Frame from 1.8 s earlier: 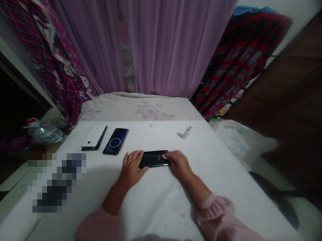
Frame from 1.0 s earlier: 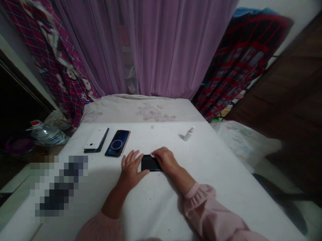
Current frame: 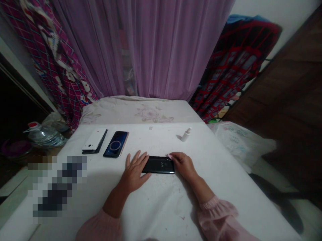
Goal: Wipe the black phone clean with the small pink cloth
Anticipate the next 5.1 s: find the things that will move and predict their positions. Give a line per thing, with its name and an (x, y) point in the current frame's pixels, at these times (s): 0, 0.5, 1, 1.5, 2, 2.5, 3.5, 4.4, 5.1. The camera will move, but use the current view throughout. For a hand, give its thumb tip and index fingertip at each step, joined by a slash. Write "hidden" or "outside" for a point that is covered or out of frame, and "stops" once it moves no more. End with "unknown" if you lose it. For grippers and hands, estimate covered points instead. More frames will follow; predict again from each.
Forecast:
black phone: (158, 165) (158, 164) (164, 169) (165, 167) (164, 163) stops
small pink cloth: (170, 157) (170, 167) (164, 150) (167, 162) (168, 165) (185, 164) hidden hidden (179, 158)
left hand: (147, 171)/(149, 156) (149, 170)/(150, 158) (160, 186)/(162, 174) (164, 184)/(165, 171) (164, 178)/(164, 167) (167, 175)/(167, 162) (152, 174)/(152, 159) (153, 173)/(152, 159) (155, 173)/(153, 159)
right hand: (172, 156)/(169, 155) (173, 168)/(168, 167) (167, 149)/(163, 149) (169, 162)/(165, 162) (172, 166)/(167, 165) (186, 163)/(183, 161) (178, 159)/(174, 158) (169, 155)/(166, 156) (181, 160)/(177, 159)

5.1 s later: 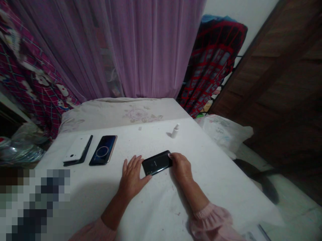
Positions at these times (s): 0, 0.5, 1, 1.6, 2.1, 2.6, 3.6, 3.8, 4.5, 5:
small pink cloth: (171, 156) (154, 160) (161, 157) (169, 154) (171, 159) (168, 157) (150, 164) (155, 163) (148, 181) (171, 157)
left hand: (148, 174)/(145, 160) (148, 174)/(145, 160) (148, 177)/(145, 161) (148, 176)/(145, 161) (148, 176)/(145, 161) (148, 177)/(144, 161) (149, 176)/(146, 161) (150, 178)/(146, 161) (151, 185)/(147, 162) (157, 177)/(147, 159)
right hand: (172, 158)/(168, 157) (156, 160)/(151, 159) (165, 155)/(161, 153) (170, 154)/(168, 153) (171, 154)/(171, 151) (168, 158)/(165, 154) (155, 165)/(149, 162) (161, 164)/(154, 162) (153, 182)/(145, 182) (174, 159)/(169, 157)

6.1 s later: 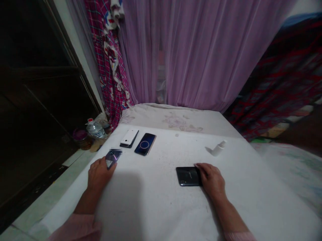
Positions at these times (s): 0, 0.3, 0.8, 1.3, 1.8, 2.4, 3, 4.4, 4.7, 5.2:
dark purple phone: (107, 164) (108, 163) (99, 162) (101, 163) (99, 165) (95, 166) (97, 166) (95, 165) (98, 165) (101, 157)
left hand: (114, 163)/(105, 159) (114, 162)/(105, 156) (100, 155)/(105, 155) (97, 155)/(111, 159) (94, 157)/(108, 160) (92, 157)/(107, 159) (97, 161)/(107, 157) (92, 158)/(106, 157) (95, 158)/(106, 156) (106, 156)/(105, 154)

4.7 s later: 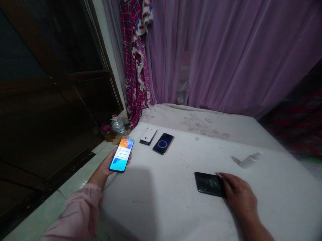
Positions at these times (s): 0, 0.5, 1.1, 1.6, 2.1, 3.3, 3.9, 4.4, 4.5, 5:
black phone: (212, 185) (212, 185) (212, 185) (208, 181) (215, 183) (216, 184) (214, 183) (222, 188) (220, 186) (218, 183)
small pink cloth: (219, 175) (219, 175) (220, 174) (213, 172) (229, 178) (240, 202) (231, 198) (247, 187) (232, 184) (226, 178)
dark purple phone: (122, 155) (125, 149) (129, 155) stops
left hand: (120, 149)/(128, 149) (128, 149)/(127, 147) (151, 161)/(147, 152) (205, 191)/(201, 171) (203, 189)/(200, 171) (200, 185)/(199, 169) (198, 184)/(197, 168) (200, 185)/(201, 173) (200, 185)/(202, 176) (201, 185)/(203, 180)
right hand: (224, 180)/(219, 175) (224, 180)/(219, 175) (226, 177)/(220, 172) (219, 176)/(212, 173) (235, 179)/(228, 175) (250, 209)/(241, 200) (241, 203)/(233, 196) (256, 197)/(247, 185) (243, 194)/(233, 182) (234, 185)/(223, 175)

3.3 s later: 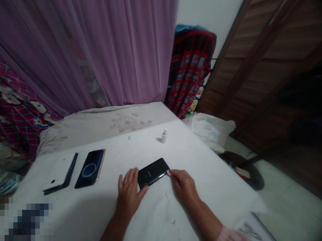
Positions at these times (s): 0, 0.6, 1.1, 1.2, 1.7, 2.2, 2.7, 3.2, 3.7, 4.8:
black phone: (153, 173) (152, 173) (155, 177) (155, 175) (152, 174) (151, 173) (150, 172) (152, 178) (149, 177) (139, 178)
small pink cloth: (169, 173) (163, 175) (166, 161) (159, 165) (155, 164) (161, 163) (166, 161) (153, 166) (154, 165) (157, 175)
left hand: (143, 184)/(138, 170) (142, 184)/(137, 170) (142, 186)/(140, 174) (142, 186)/(141, 175) (142, 186)/(143, 179) (142, 187)/(142, 175) (142, 185)/(141, 176) (144, 173)/(145, 165) (141, 174)/(143, 169) (132, 189)/(136, 181)
right hand: (173, 174)/(168, 172) (168, 176)/(163, 174) (171, 166)/(166, 161) (166, 170)/(159, 166) (160, 168)/(152, 165) unknown

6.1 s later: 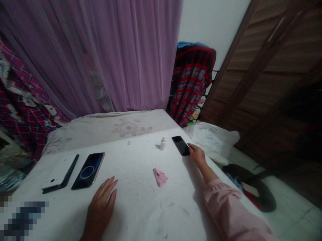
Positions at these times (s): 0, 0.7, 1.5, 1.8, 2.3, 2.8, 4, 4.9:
small pink cloth: (160, 177) (157, 175) (157, 175) (158, 174) (161, 171) (156, 170) (161, 168) (154, 175)
blue phone with white ring: (89, 171) (91, 170) (89, 177) (124, 184) (147, 187) (146, 186) (143, 170) (147, 189)
left hand: (114, 191)/(117, 181) (95, 179)/(83, 174) (90, 187)/(77, 176) (120, 200)/(114, 178) (144, 204)/(143, 185) (141, 202)/(143, 189) (137, 184)/(137, 171) (146, 200)/(147, 186)
right hand: (190, 148)/(186, 145) (159, 178)/(155, 172) (159, 179)/(157, 172) (160, 177)/(157, 170) (164, 175)/(160, 169) (158, 176)/(152, 172) (164, 170)/(162, 166) (158, 178)/(151, 174)

